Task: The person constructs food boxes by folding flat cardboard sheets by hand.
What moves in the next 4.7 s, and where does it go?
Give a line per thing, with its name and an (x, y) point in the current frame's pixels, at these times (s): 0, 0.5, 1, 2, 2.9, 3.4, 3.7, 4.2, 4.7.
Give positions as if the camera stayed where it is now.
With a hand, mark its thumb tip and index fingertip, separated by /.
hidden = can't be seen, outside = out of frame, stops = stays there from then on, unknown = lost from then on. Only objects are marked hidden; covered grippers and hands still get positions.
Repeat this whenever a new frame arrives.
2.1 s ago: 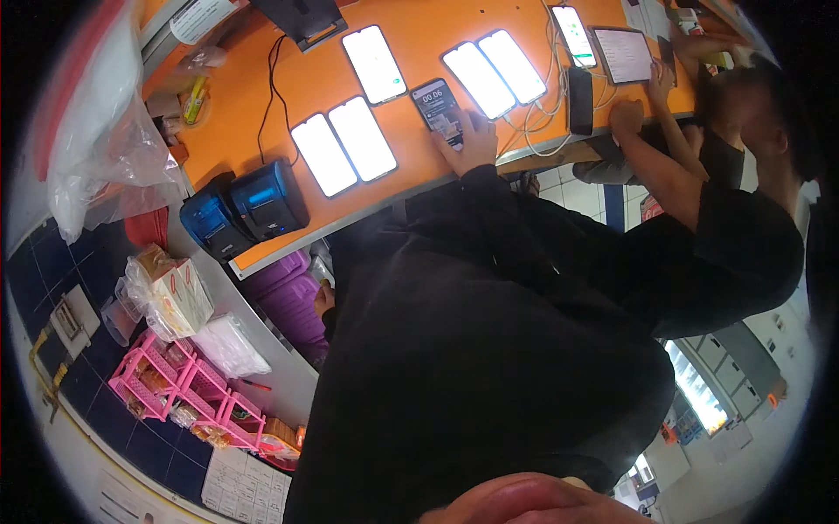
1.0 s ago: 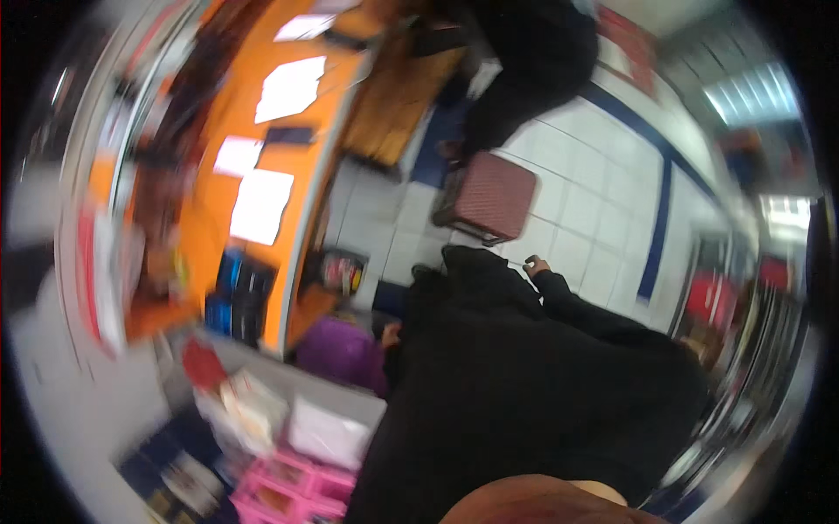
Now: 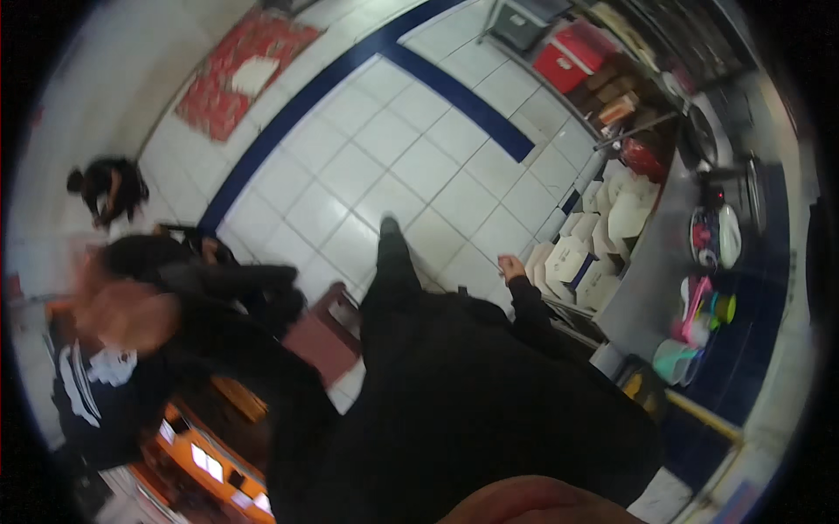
left hand: (129, 278)/(118, 265) (298, 209)/(300, 206) (121, 48)/(114, 46) (255, 89)/(248, 85) (255, 91)/(249, 88) (254, 91)/(249, 88) (255, 92)/(252, 90) (246, 86)/(246, 87) (241, 99)/(244, 105)
right hand: (497, 257)/(496, 254) (463, 204)/(464, 209) (392, 47)/(396, 49) (265, 78)/(256, 77) (262, 76)/(257, 77) (264, 76)/(258, 77) (262, 78)/(257, 78) (255, 79)/(256, 80) (265, 70)/(271, 67)

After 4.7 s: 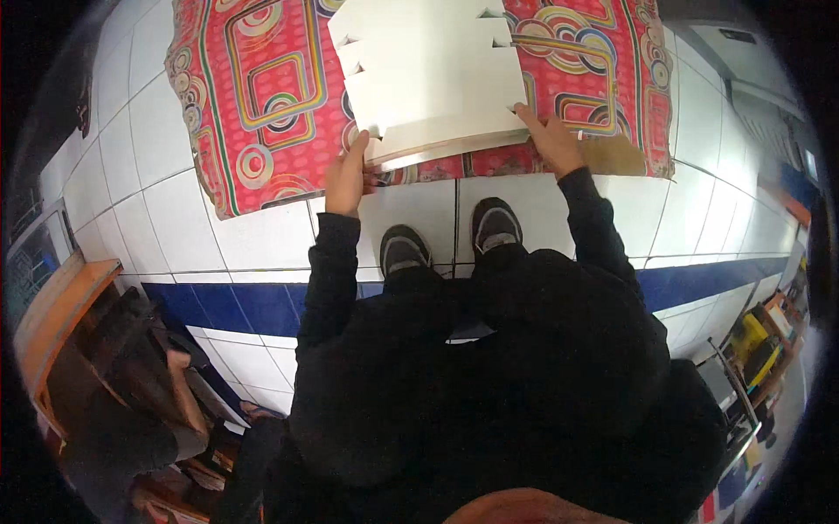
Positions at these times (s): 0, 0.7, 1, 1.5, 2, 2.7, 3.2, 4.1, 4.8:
white cardboard food box sheet: (429, 72) (441, 82) (449, 79) (472, 104) (453, 104) (455, 81) (432, 66) (453, 113) (444, 82)
left hand: (370, 143)/(367, 159) (400, 144)/(399, 151) (422, 146)/(404, 145) (390, 159)/(397, 150) (400, 173)/(400, 158) (381, 114)/(380, 106) (400, 112)/(385, 111) (389, 145)/(364, 107) (380, 97)/(375, 90)
right hand: (525, 112)/(544, 114) (510, 120)/(515, 100) (497, 142)/(499, 131) (513, 105)/(520, 111) (503, 102)/(501, 86) (511, 105)/(509, 91) (490, 106)/(496, 101) (501, 70)/(512, 79) (499, 81)/(505, 73)

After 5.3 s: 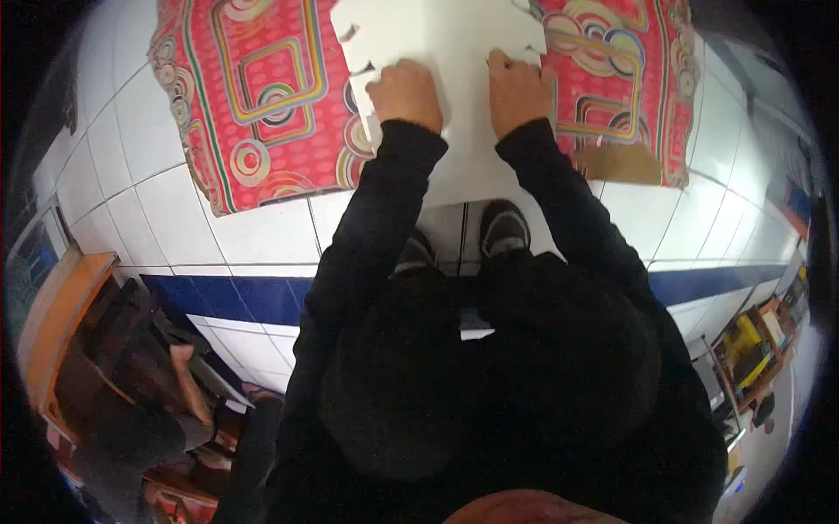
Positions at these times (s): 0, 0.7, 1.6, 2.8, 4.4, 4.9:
white cardboard food box sheet: (448, 79) (459, 109) (458, 149) (458, 89) (498, 103) (494, 71)
left hand: (410, 83)/(400, 79) (455, 115)/(446, 85) (463, 158)/(459, 144) (464, 169)/(458, 138) (501, 178)/(518, 146) (347, 60)/(344, 51)
right hand: (503, 75)/(505, 65) (434, 30)/(426, 0) (480, 181)/(447, 160) (486, 41)/outside (501, 159)/(505, 138) (548, 128)/(551, 124)

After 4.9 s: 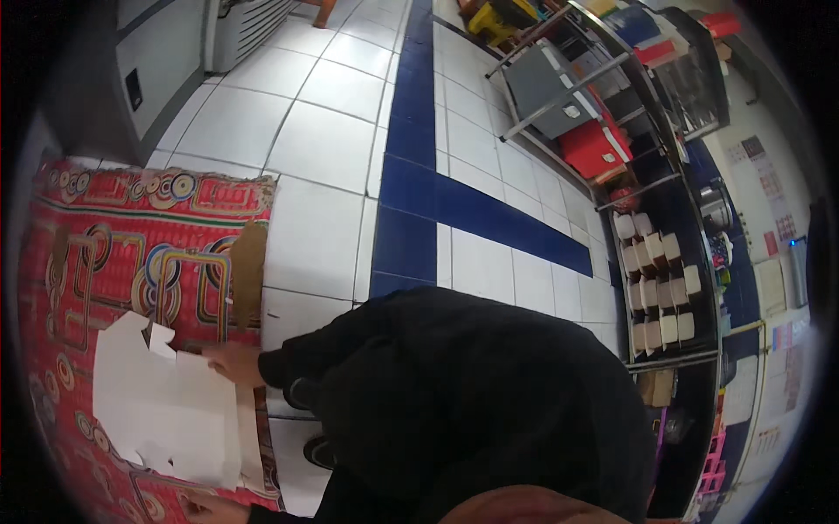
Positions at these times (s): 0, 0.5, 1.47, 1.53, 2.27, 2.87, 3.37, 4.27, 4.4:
white cardboard food box sheet: (177, 406) (190, 422) (172, 433) (169, 424) (171, 425) (170, 445) (169, 448) (184, 402) (182, 399)
left hand: (185, 476)/(182, 472) (232, 484)/(224, 469) (190, 485)/(186, 464) (188, 479)/(185, 459) (203, 480)/(207, 476) (178, 460)/(182, 440) (179, 451)/(190, 438) (187, 459)/(192, 449) (190, 447)/(199, 445)
right hand: (213, 362)/(212, 356) (214, 368)/(215, 362) (243, 451)/(236, 454) (245, 448)/(238, 453) (253, 454)/(236, 461) (229, 428)/(222, 436) (213, 426)/(209, 419) (238, 438)/(228, 430) (234, 433)/(226, 425)

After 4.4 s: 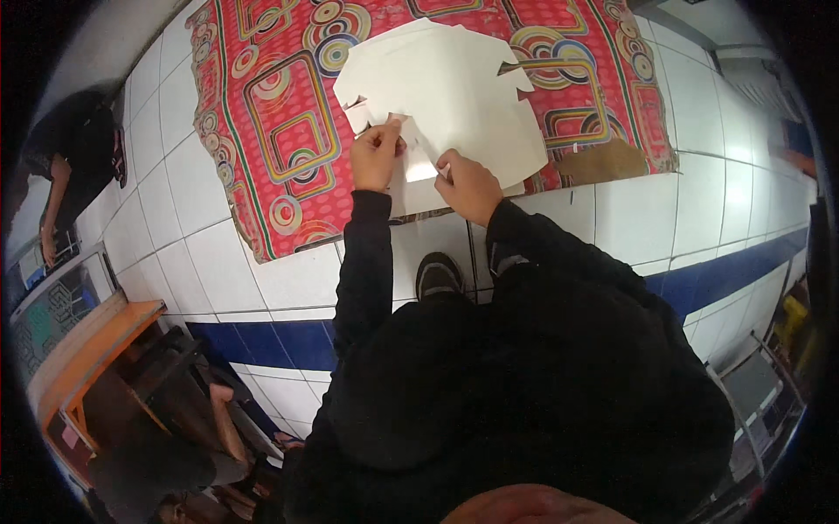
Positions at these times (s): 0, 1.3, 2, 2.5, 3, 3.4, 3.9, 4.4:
white cardboard food box sheet: (452, 107) (424, 118) (416, 136) (427, 131) (421, 139) (422, 137) outside outside
left hand: (391, 124)/(395, 134) (396, 148)/(391, 159) (383, 161)/(375, 160) (490, 137)/(470, 138) (463, 125)/(468, 125) (407, 199)/(396, 192) (315, 167)/(275, 145) (206, 129)/(192, 103)
right hand: (438, 177)/(441, 165) (407, 169)/(397, 141) (458, 113)/(465, 107) (492, 102)/(499, 105) (470, 126)/(482, 124) (474, 173)/(478, 156) (531, 18)/outside (605, 32)/outside

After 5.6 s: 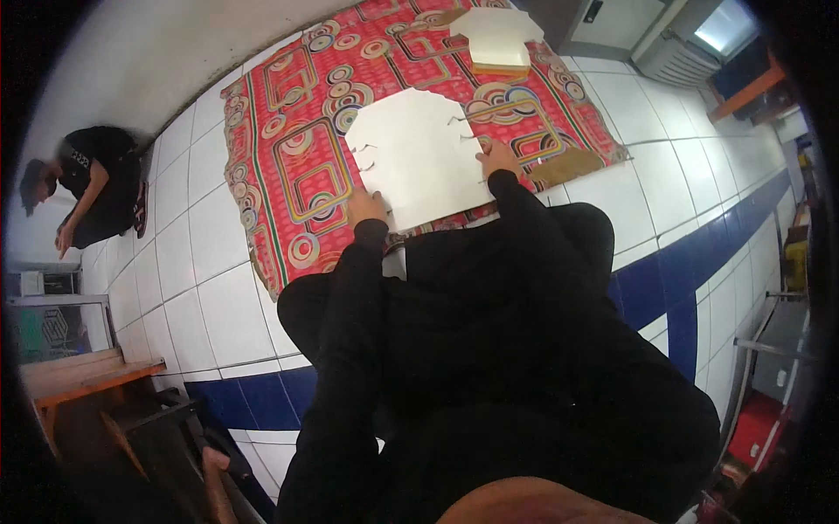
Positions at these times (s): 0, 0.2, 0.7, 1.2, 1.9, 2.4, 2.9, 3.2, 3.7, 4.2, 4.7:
white cardboard food box sheet: (418, 157) (413, 157) (397, 159) (419, 152) (406, 155) (389, 146) (391, 149) (397, 136) (391, 142) (368, 133) (390, 127)
left hand: (377, 191)/(360, 195) (377, 191)/(358, 194) (371, 189)/(358, 192) (393, 201)/(377, 177) (429, 162)/(414, 165) (427, 158)/(432, 157) (436, 180)/(433, 157) (342, 162)/(334, 159) (361, 154)/(373, 154) (370, 150)/(368, 153) (392, 155)/(394, 156)
right hand: (471, 157)/(480, 147) (465, 157)/(479, 148) (471, 146)/(473, 148) (490, 142)/(491, 139) (455, 173)/(436, 159) (452, 171)/(457, 167) (443, 167)/(447, 165) (456, 162)/(456, 159) (460, 152)/(461, 144) (400, 192)/(399, 177) (413, 174)/(421, 170)

